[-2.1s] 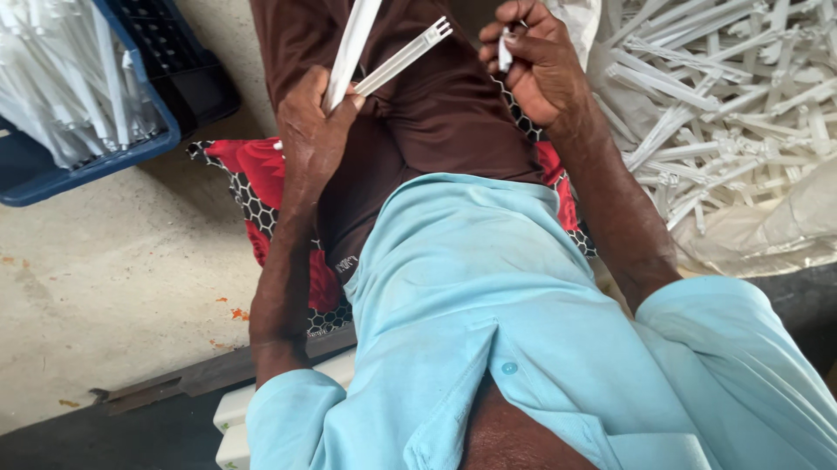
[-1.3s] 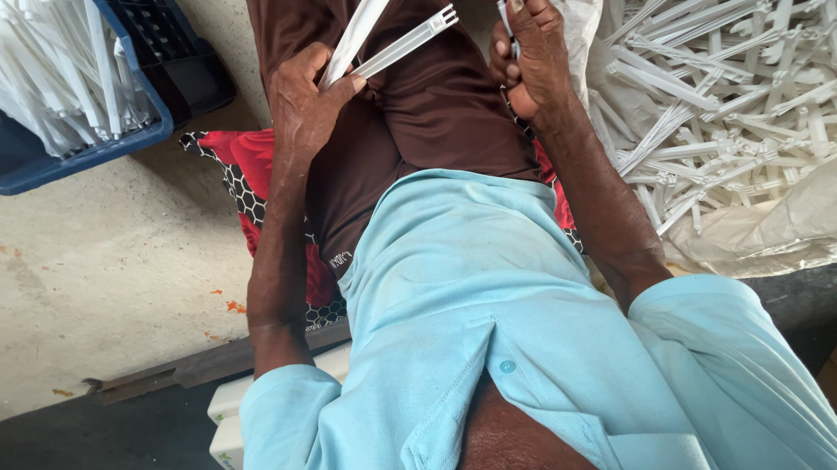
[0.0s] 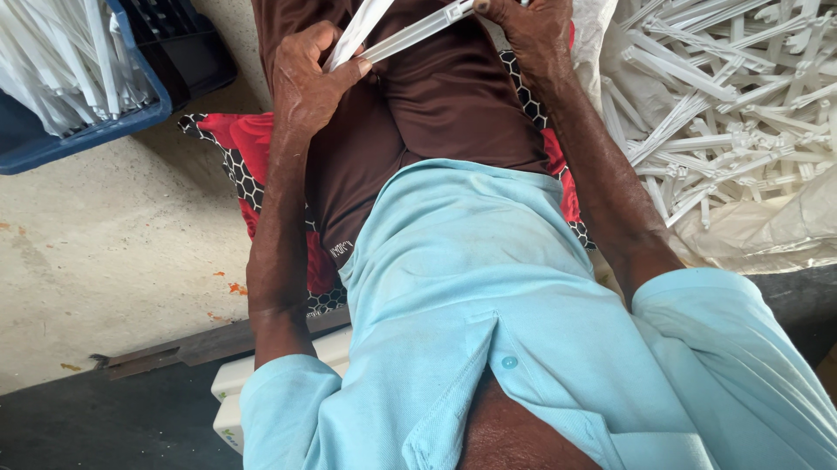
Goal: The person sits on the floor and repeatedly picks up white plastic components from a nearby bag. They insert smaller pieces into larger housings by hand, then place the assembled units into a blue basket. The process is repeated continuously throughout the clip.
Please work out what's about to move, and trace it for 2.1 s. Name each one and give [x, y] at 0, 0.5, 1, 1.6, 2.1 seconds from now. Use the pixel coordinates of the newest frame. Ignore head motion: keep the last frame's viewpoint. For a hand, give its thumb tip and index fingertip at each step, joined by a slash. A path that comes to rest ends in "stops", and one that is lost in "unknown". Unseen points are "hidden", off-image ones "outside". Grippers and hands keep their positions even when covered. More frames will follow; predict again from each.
right hand: outside outside/[488, 16] outside/[484, 24] [484, 1]/[491, 29] [489, 3]/[489, 22]

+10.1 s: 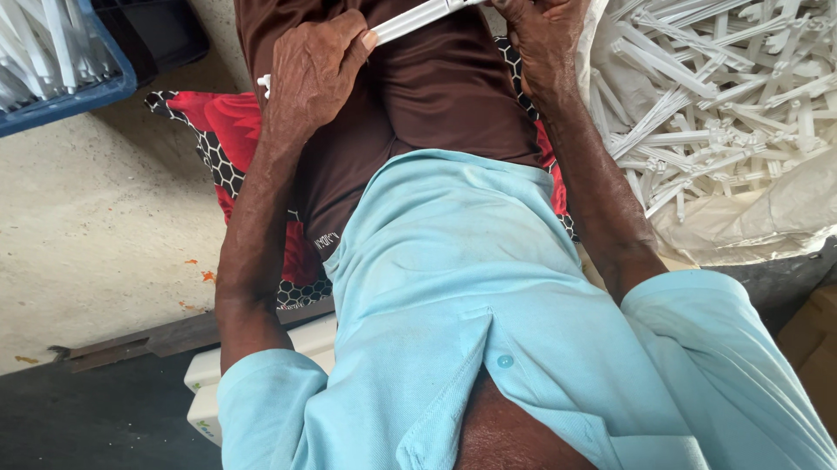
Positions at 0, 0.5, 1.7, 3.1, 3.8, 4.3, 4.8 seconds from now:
right hand: outside outside/[499, 5] outside/[500, 23] outside/[488, 10] outside/[489, 17] [488, 3]/[484, 16] [504, 7]/[498, 12]

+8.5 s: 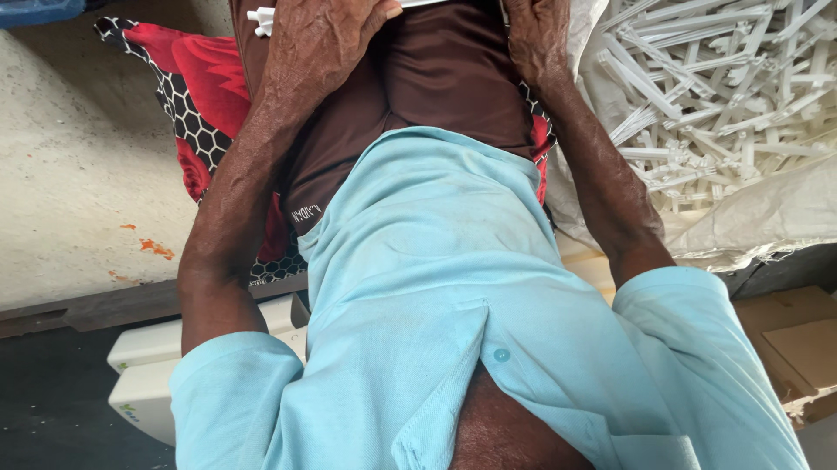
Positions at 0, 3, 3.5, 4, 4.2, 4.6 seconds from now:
right hand: outside outside/[707, 9] unknown

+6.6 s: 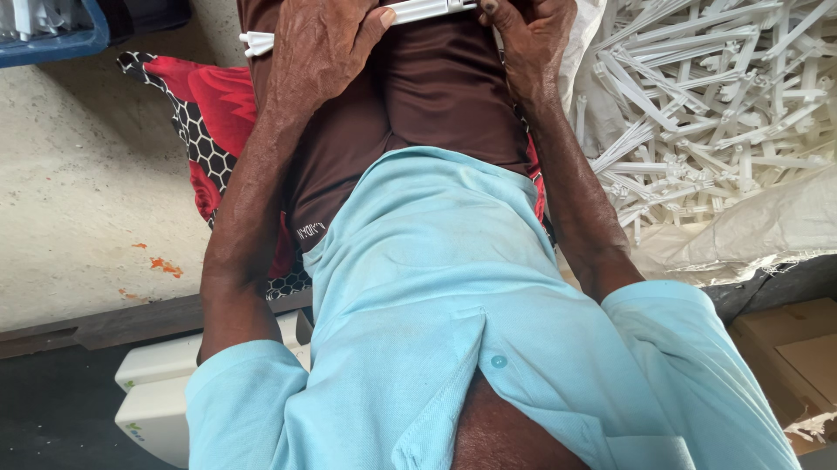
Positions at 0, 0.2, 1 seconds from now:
right hand: outside/[490, 6] outside/[492, 3] [498, 8]/[491, 20]

